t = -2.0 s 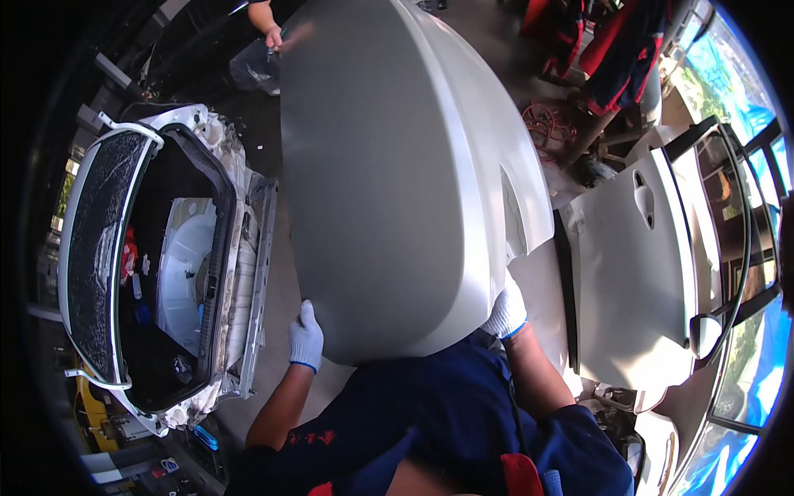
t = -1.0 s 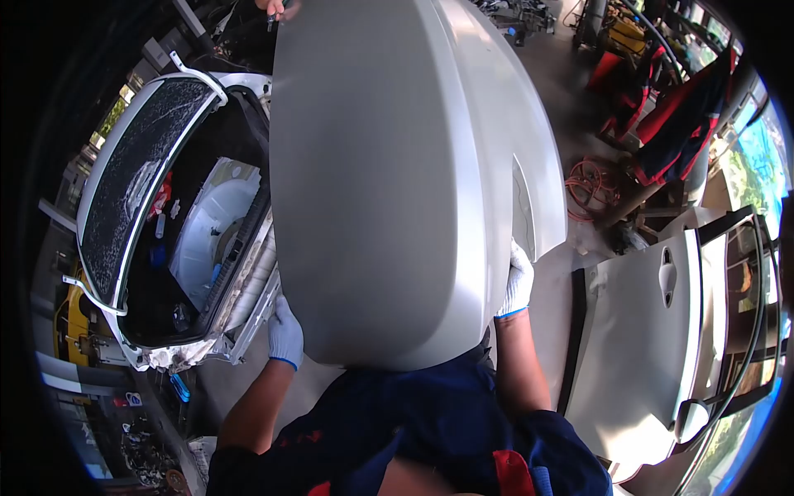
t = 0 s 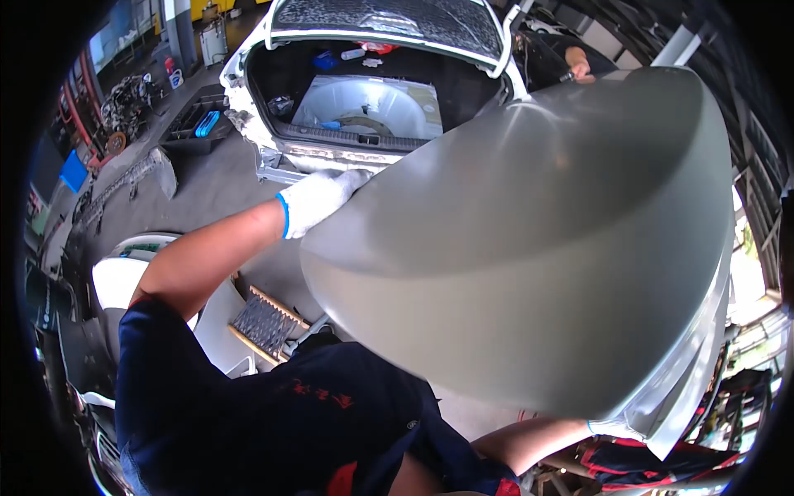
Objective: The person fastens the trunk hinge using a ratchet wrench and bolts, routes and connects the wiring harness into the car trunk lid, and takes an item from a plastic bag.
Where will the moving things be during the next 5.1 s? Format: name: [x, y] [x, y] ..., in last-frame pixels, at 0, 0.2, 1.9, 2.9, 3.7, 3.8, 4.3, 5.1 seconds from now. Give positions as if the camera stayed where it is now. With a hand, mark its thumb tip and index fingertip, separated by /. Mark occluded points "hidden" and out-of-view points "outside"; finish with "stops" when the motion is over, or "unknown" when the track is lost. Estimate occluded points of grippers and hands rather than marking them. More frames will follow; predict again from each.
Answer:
gray car trunk lid: [546, 248] outside outside outside outside outside outside outside
small metal bolt: hidden hidden hidden [251, 44] [251, 44] [251, 44] [251, 44] [256, 20]
left hand: [363, 182]/[371, 190] [307, 91]/[325, 98] outside outside outside/[279, 4] stops
right hand: [660, 417]/[678, 362] [734, 349]/[749, 261] unknown

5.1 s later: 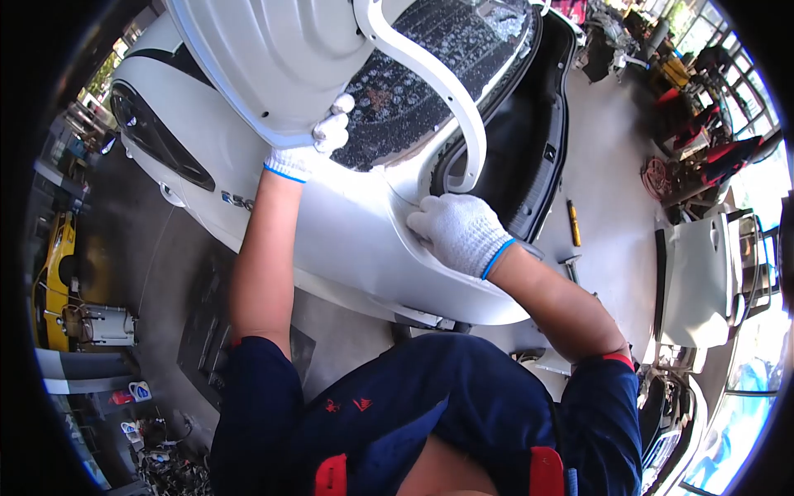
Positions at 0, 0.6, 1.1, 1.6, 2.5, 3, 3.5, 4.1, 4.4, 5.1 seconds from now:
gray car trunk lid: [285, 50] outside outside outside outside outside outside outside [313, 1] [309, 9]
small metal bolt: [445, 167] [472, 92] outside outside outside outside outside outside [418, 6] [407, 4]
left hand: [310, 80]/[347, 82] [289, 79]/[326, 85] [288, 72]/[320, 69] [290, 71]/[314, 68] [282, 66]/[307, 60] [282, 66]/[302, 58] [279, 68]/[300, 63] [274, 67]/[305, 60] [269, 63]/[303, 61] [267, 66]/[302, 65]
right hand: [428, 235]/[430, 230] [486, 91]/[477, 77] outside outside outside outside outside outside [411, 2]/[406, 2] [397, 3]/[392, 0]

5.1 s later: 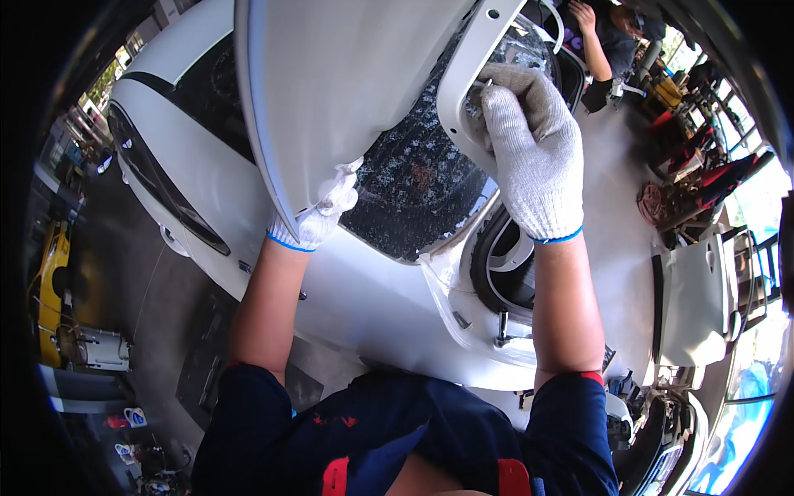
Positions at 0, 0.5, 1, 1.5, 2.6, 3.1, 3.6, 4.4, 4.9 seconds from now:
gray car trunk lid: [354, 62] [310, 73] [305, 59] [346, 34] [380, 16] [392, 28] [398, 29] [415, 12] [418, 13]
left hand: [300, 134]/[344, 137] [299, 131]/[348, 139] [293, 130]/[346, 133] [297, 131]/[347, 131] [307, 135]/[357, 136] [314, 136]/[356, 139] [319, 139]/[358, 142] stops
right hand: [490, 93]/[478, 82] [481, 96]/[484, 77] [474, 96]/[482, 88] [467, 85]/[494, 18] [443, 84]/[489, 3] [459, 114]/[500, 2] [486, 104]/[497, 40] [475, 97]/[488, 95] [485, 90]/[479, 102]

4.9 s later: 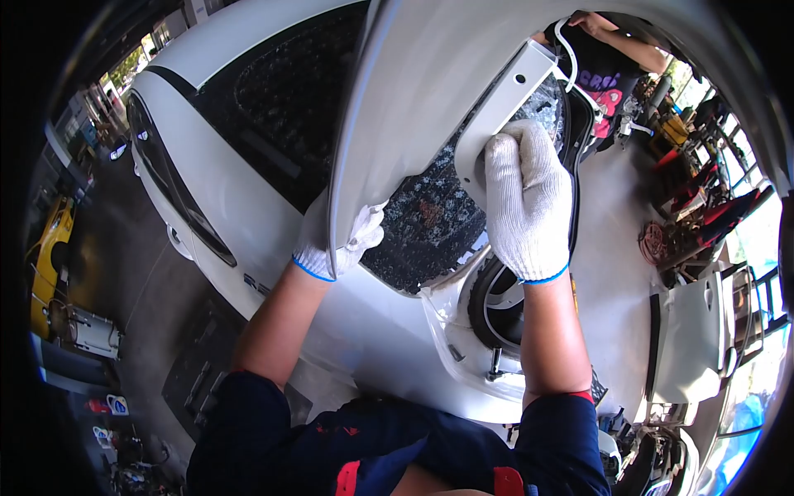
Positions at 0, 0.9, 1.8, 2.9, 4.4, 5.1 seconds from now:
gray car trunk lid: [440, 56] [438, 67] [514, 16] [479, 19] [445, 40] [375, 131]
left hand: [332, 169]/[372, 182] [329, 170]/[373, 179] [351, 185]/[376, 168] [337, 172]/[369, 167] stops
right hand: [497, 142]/[490, 152] [494, 133]/[483, 134] [501, 137]/[491, 145] [481, 150]/[489, 152] [491, 150]/[513, 163] [521, 155]/[497, 176]

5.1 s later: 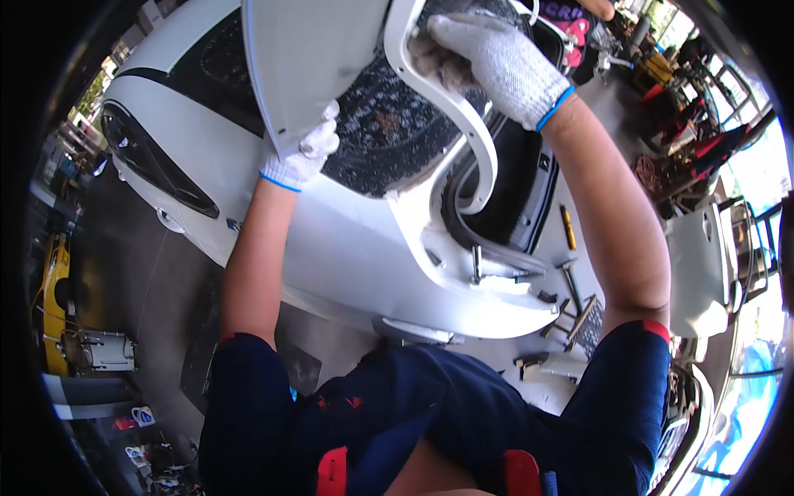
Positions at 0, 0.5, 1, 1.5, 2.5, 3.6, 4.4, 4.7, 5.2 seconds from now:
gray car trunk lid: [316, 50] [305, 77] [325, 3] outside outside outside outside outside outside
small metal bolt: [434, 258] [440, 250] [447, 239] outside outside outside outside outside outside
left hand: [288, 87]/[324, 98] [289, 88]/[322, 98] [288, 84]/[318, 87] [285, 87]/[323, 97] [267, 104]/[290, 103] [286, 87]/[323, 95] [302, 99]/[321, 87] [305, 95]/[326, 87] [299, 91]/[327, 89]
right hand: [430, 26]/[418, 53] [458, 262]/[450, 255] [457, 247]/[451, 243] outside [490, 2]/outside outside outside outside outside

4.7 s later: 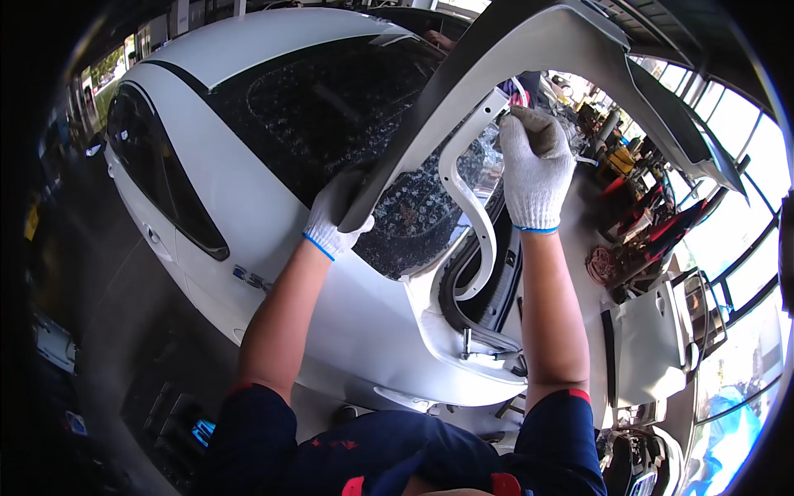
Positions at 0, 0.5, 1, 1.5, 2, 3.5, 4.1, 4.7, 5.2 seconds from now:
gray car trunk lid: [515, 56] [509, 47] [500, 55] [493, 55] [483, 53] [497, 49] [498, 54] [504, 48] [508, 48]
left hand: [359, 176]/[373, 172] [353, 170]/[375, 175] [346, 169]/[371, 179] [348, 170]/[369, 181] [350, 170]/[372, 179] [355, 172]/[370, 176] [365, 180]/[378, 181] [370, 184]/[380, 175] [378, 195]/[378, 180]
right hand: [506, 121]/[510, 115] [507, 111]/[507, 116] [513, 97]/[501, 109] [519, 98]/[498, 127] [518, 96]/[500, 114] [507, 110]/[506, 114] [508, 97]/[503, 125] [510, 99]/[490, 118] [505, 110]/[507, 106]

